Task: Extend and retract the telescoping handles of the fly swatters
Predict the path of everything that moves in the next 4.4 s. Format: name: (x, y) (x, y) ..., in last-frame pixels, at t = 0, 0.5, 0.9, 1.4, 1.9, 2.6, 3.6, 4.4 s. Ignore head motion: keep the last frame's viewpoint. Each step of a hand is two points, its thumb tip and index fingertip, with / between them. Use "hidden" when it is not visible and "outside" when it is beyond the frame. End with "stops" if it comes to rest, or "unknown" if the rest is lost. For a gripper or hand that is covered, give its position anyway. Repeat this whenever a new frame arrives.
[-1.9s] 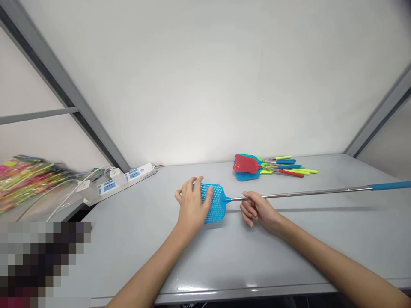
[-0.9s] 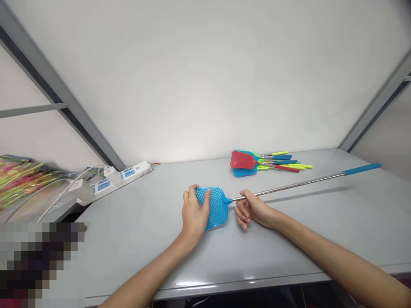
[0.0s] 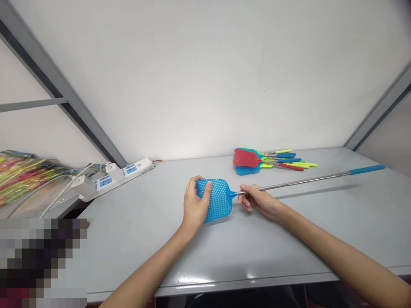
blue telescoping fly swatter: (274, 187) (270, 190) (266, 189) (267, 188) (269, 188) (272, 187) (274, 186) (254, 179)
left hand: (210, 184)/(205, 181) (210, 183)/(206, 179) (210, 184)/(207, 179) (210, 184)/(208, 179) (210, 184)/(209, 179) (211, 184)/(209, 180) (209, 183)/(208, 179) (192, 172)/(187, 168)
right hand: (240, 185)/(239, 204) (239, 187)/(242, 201) (239, 187)/(242, 195) (241, 186)/(243, 192) (241, 186)/(244, 192) (242, 185)/(242, 191) (246, 180)/(242, 190) (275, 171)/(274, 173)

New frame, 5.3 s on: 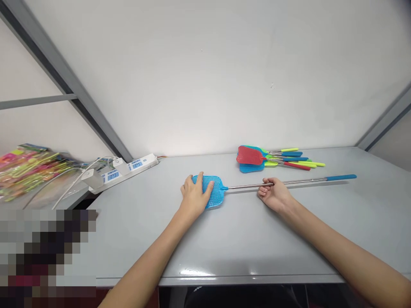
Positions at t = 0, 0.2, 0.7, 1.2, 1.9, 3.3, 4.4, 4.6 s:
blue telescoping fly swatter: (263, 185) (262, 185) (259, 183) (256, 188) (256, 193) (259, 198) (255, 187) (254, 188)
left hand: (212, 183)/(204, 174) (222, 190)/(218, 180) (221, 193)/(222, 197) (225, 199)/(219, 208) (224, 201)/(217, 211) (229, 205)/(222, 217) (227, 197)/(220, 207) (227, 197)/(220, 207)
right hand: (265, 179)/(267, 181) (264, 180)/(266, 181) (274, 173)/(275, 174) (278, 176)/(285, 182) (278, 179)/(284, 190) (274, 182)/(280, 194) (269, 178)/(271, 173) (271, 179)/(274, 174)

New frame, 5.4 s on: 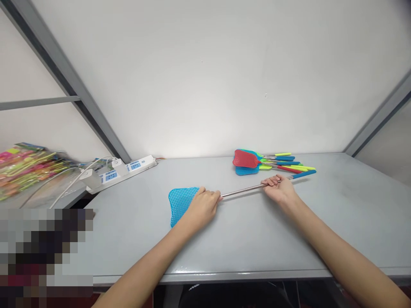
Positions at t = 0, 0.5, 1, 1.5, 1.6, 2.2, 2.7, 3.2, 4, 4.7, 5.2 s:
blue telescoping fly swatter: (249, 188) (247, 195) (247, 197) (247, 200) (247, 201) (250, 201) (242, 185) (236, 191) (237, 206) (241, 210) (238, 198)
left hand: (222, 198)/(218, 206) (217, 199)/(215, 207) (217, 200)/(215, 210) (222, 202)/(218, 213) (223, 203)/(219, 215) (226, 205)/(223, 216) (219, 193)/(217, 204) (218, 192)/(213, 204) (220, 206)/(221, 211) (223, 210)/(227, 214) (223, 197)/(217, 204)
right hand: (273, 177)/(280, 181) (275, 184)/(281, 192) (272, 186)/(278, 195) (269, 188)/(275, 198) (269, 189)/(275, 198) (266, 188)/(272, 197) (255, 178)/(253, 176) (255, 170)/(246, 178) (239, 206)/(240, 215) (237, 208)/(234, 217) (252, 200)/(252, 210)

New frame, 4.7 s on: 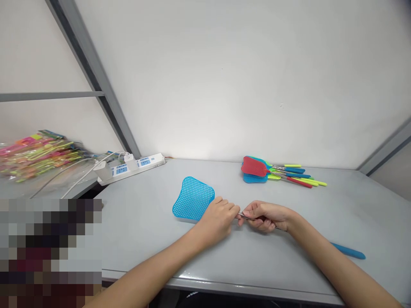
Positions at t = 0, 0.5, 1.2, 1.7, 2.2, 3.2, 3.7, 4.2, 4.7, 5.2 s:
blue telescoping fly swatter: (249, 218) (247, 206) (248, 214) (250, 221) (249, 214) (245, 212) stops
left hand: (230, 216)/(234, 221) (231, 203)/(224, 209) (233, 213)/(229, 216) (239, 222)/(236, 225) (239, 211)/(231, 215) (237, 210)/(224, 215) (237, 210)/(226, 215) (236, 209)/(228, 215) (234, 209)/(240, 212) (232, 206)/(234, 209)
right hand: (245, 215)/(241, 225) (262, 210)/(260, 220) (261, 217)/(271, 225) (258, 222)/(265, 227) (255, 212)/(254, 226) (256, 211)/(259, 220) (256, 214)/(258, 221) (256, 214)/(257, 222) (256, 212)/(258, 221) (256, 212)/(253, 219)

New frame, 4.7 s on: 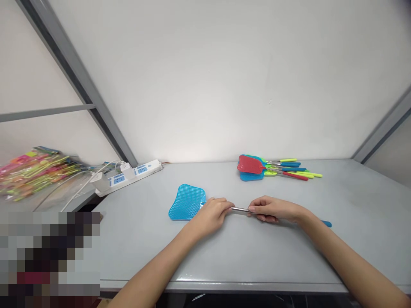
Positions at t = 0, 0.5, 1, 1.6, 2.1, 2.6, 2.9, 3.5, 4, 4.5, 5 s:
blue telescoping fly swatter: (243, 210) (244, 208) (245, 208) (245, 206) (244, 205) (246, 206) (246, 208) (250, 211) (251, 213) (252, 215) (256, 216)
left hand: (231, 209)/(238, 210) (229, 205)/(231, 209) (227, 206)/(220, 211) (216, 191)/(217, 188) (194, 180)/(189, 180) (196, 183)/(190, 186) (197, 180)/(190, 183) (200, 181)/(192, 182) (200, 181)/(193, 182) (203, 182)/(196, 184) (205, 184)/(199, 185)
right hand: (252, 210)/(255, 218) (252, 209)/(251, 217) (255, 212)/(261, 219) (256, 210)/(266, 218) (254, 208)/(260, 218) (253, 206)/(256, 217) (256, 209)/(259, 219) (262, 216)/(269, 216) (261, 217)/(268, 219) (260, 217)/(267, 221) (260, 218)/(265, 223)

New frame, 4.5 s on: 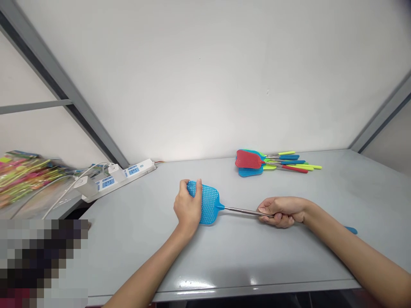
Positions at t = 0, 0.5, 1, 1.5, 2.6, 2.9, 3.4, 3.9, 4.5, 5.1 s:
left hand: (200, 181)/(192, 183) (202, 183)/(196, 184) (201, 180)/(198, 185) (201, 181)/(199, 187) (196, 183)/(199, 190) (197, 182)/(199, 189) (202, 180)/(203, 186) (203, 182)/(204, 189) (204, 182)/(204, 190) (200, 182)/(201, 185)
right hand: (262, 215)/(270, 218) (262, 216)/(268, 220) (255, 210)/(260, 222) (257, 212)/(259, 224) (257, 211)/(258, 223) (257, 210)/(257, 222) (256, 210)/(259, 222) stops

